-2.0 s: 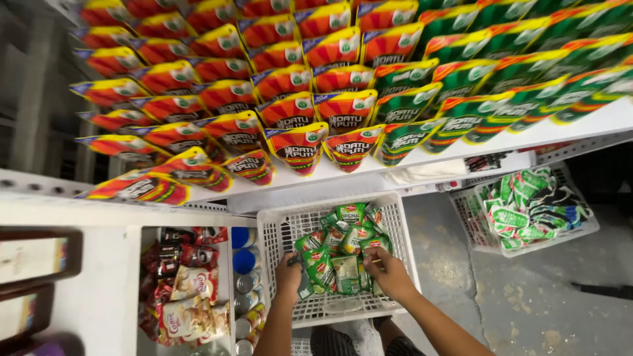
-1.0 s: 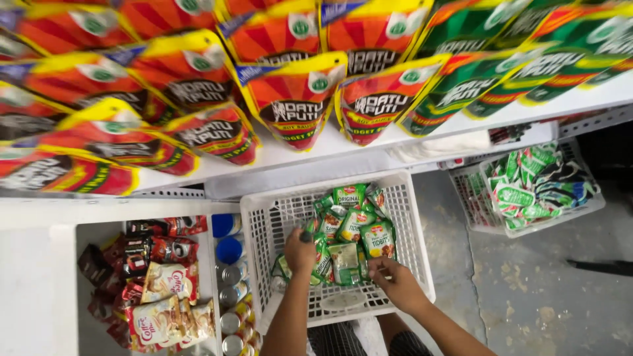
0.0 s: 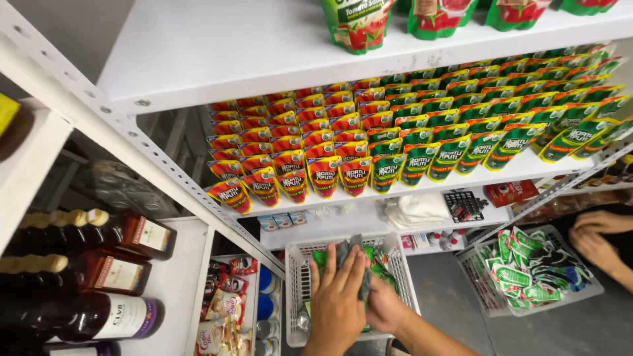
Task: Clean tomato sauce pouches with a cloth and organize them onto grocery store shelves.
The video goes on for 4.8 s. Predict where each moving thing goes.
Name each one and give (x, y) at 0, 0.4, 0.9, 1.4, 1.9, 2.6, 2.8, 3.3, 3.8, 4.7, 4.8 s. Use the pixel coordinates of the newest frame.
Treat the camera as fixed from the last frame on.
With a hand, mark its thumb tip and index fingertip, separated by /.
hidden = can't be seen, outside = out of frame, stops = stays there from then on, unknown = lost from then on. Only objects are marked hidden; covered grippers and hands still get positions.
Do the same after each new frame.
dark grey cloth: (354, 259) (313, 270) (301, 293) (311, 283) (344, 259) (301, 273) (302, 270) (298, 262) (306, 260) (284, 253) (285, 254)
green Del Monte tomato sauce pouch: (324, 262) (338, 274) (330, 263) (334, 242) (317, 223) (337, 231) (336, 230) (331, 229) (326, 221) (322, 259) (322, 263)
left hand: (360, 295)/(362, 253) (320, 282)/(312, 239) (288, 278)/(291, 263) (319, 279)/(311, 259) (348, 256)/(343, 219) (311, 264)/(308, 254) (317, 266)/(302, 246) (320, 266)/(298, 239) (325, 251)/(316, 229) (313, 242)/(309, 243) (314, 242)/(309, 242)
right hand: (364, 266)/(339, 261) (357, 250)/(328, 239) (361, 233)/(325, 227) (352, 246)/(332, 218) (365, 229)/(322, 217) (384, 213)/(334, 198) (382, 212)/(331, 198) (377, 210)/(337, 194) (357, 231)/(348, 185) (329, 245)/(326, 238) (329, 245)/(329, 248)

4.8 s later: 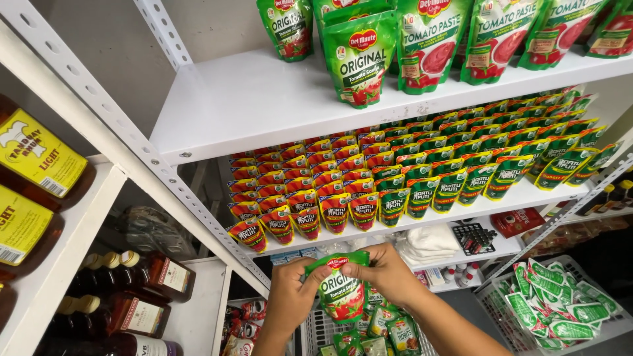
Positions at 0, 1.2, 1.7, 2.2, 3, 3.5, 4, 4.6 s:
dark grey cloth: (305, 278) (223, 99) (260, 71) (264, 79) (268, 78) (274, 76) (279, 114) (347, 291)
green Del Monte tomato sauce pouch: (339, 286) (250, 39) (278, 21) (281, 23) (280, 21) (286, 19) (283, 11) hidden
left hand: (331, 265)/(326, 266) (216, 5)/(228, 32) outside/(263, 9) (276, 45)/(271, 37) (278, 40)/(271, 31) (279, 39)/(265, 31) (281, 79)/(282, 71) (311, 283)/(314, 269)
right hand: (344, 269)/(344, 272) (300, 91)/(304, 67) (277, 85)/(283, 58) (267, 97)/(273, 72) (269, 100)/(274, 78) (271, 98)/(278, 76) (308, 161)/(305, 143) (384, 266)/(371, 260)

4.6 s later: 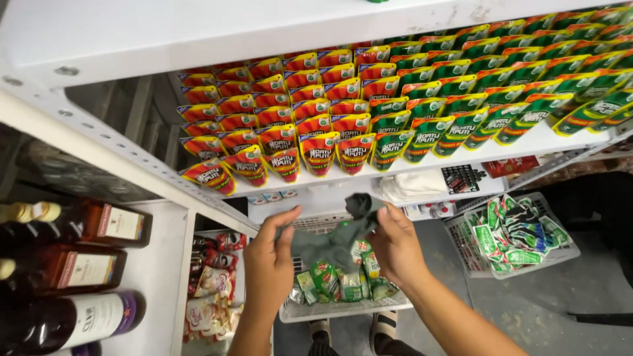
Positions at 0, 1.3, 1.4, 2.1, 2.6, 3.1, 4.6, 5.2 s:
dark grey cloth: (334, 237) (356, 278) (354, 284) (367, 298) (374, 304) (316, 273) (276, 263) (310, 224)
green Del Monte tomato sauce pouch: (324, 277) (324, 277) (324, 277) (324, 277) (324, 277) (329, 284) (334, 264) (333, 253)
left hand: (290, 228)/(295, 211) (346, 293)/(315, 272) (351, 295)/(330, 278) (376, 300)/(360, 292) (370, 296)/(364, 292) (327, 271)/(314, 266) (289, 260)/(258, 246) (312, 248)/(305, 208)
right hand: (380, 211)/(365, 202) (364, 275)/(354, 276) (361, 288)/(352, 289) (377, 290)/(368, 282) (385, 288)/(382, 285) (405, 283)/(405, 276) (342, 249)/(328, 251) (341, 244)/(305, 233)

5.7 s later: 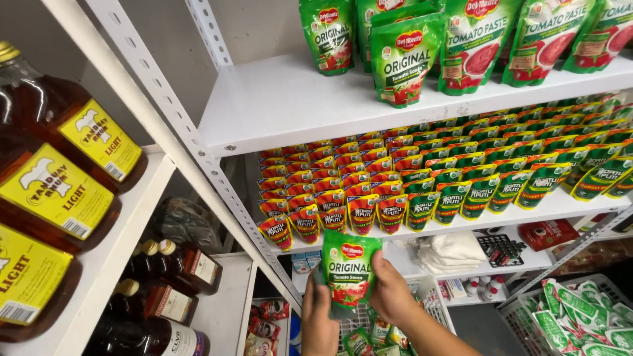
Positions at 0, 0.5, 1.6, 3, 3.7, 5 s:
dark grey cloth: (326, 290) (371, 295) (351, 270) (269, 112) (280, 73) (296, 79)
green Del Monte tomato sauce pouch: (349, 270) (369, 259) (381, 243) (320, 106) (316, 57) (324, 51)
left hand: (332, 285)/(323, 266) (377, 315)/(378, 278) (370, 264)/(358, 254) (297, 89)/(297, 96) (313, 82)/(294, 70) (310, 84)/(295, 80)
right hand: (379, 249)/(348, 242) (399, 252)/(371, 235) (433, 227)/(409, 197) (363, 93)/(346, 93) (326, 86)/(319, 79) (327, 95)/(320, 83)

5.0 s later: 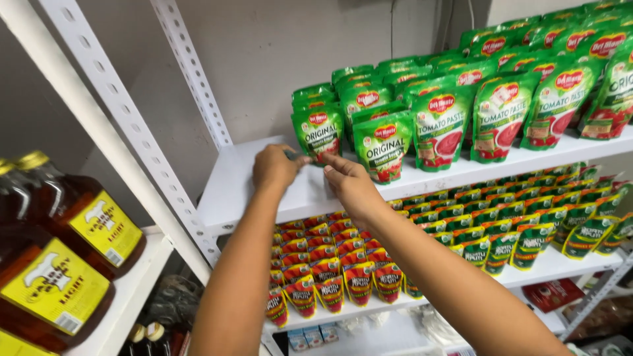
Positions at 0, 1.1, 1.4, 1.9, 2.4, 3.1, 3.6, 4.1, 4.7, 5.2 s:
dark grey cloth: (295, 156) outside outside outside outside (402, 340) outside (335, 347) (369, 324) (355, 346)
green Del Monte tomato sauce pouch: (320, 133) hidden hidden hidden hidden (306, 139) stops
green Del Monte tomato sauce pouch: hidden outside outside outside outside outside outside (367, 347) (383, 355) (379, 335)
left hand: (308, 160)/(294, 157) outside outside outside outside (382, 338)/(366, 318) outside outside/(329, 331) (370, 344)/(357, 313) outside/(357, 335)
right hand: (325, 170)/(317, 159) outside outside outside outside outside/(396, 349) (370, 349)/(361, 333) (398, 319)/(351, 320) (401, 336)/(360, 323) (416, 342)/(386, 296)

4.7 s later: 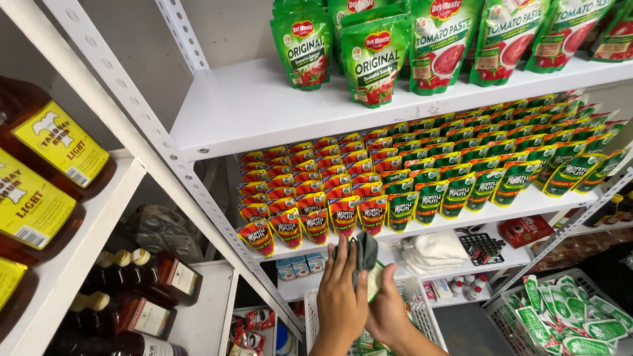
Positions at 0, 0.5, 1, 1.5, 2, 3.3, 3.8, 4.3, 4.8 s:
dark grey cloth: (364, 253) (350, 272) (322, 281) (318, 260) (308, 249) (266, 69) (277, 92) (280, 88) (317, 237)
green Del Monte tomato sauce pouch: (374, 282) (373, 263) (360, 271) (359, 274) (351, 262) (302, 65) (304, 68) (306, 66) (316, 111)
left hand: (364, 271)/(353, 243) (373, 295)/(352, 262) (345, 274)/(346, 274) (344, 249)/(338, 255) (336, 246)/(333, 237) (288, 59)/(274, 63) (296, 98)/(284, 89) (297, 94)/(286, 87) (327, 247)/(318, 225)
right hand: (393, 265)/(353, 254) (411, 269)/(382, 228) (368, 244)/(363, 243) (359, 247)/(356, 235) (356, 241)/(354, 238) (301, 124)/(311, 105) (305, 99)/(300, 100) (304, 97)/(298, 98) (351, 266)/(342, 257)

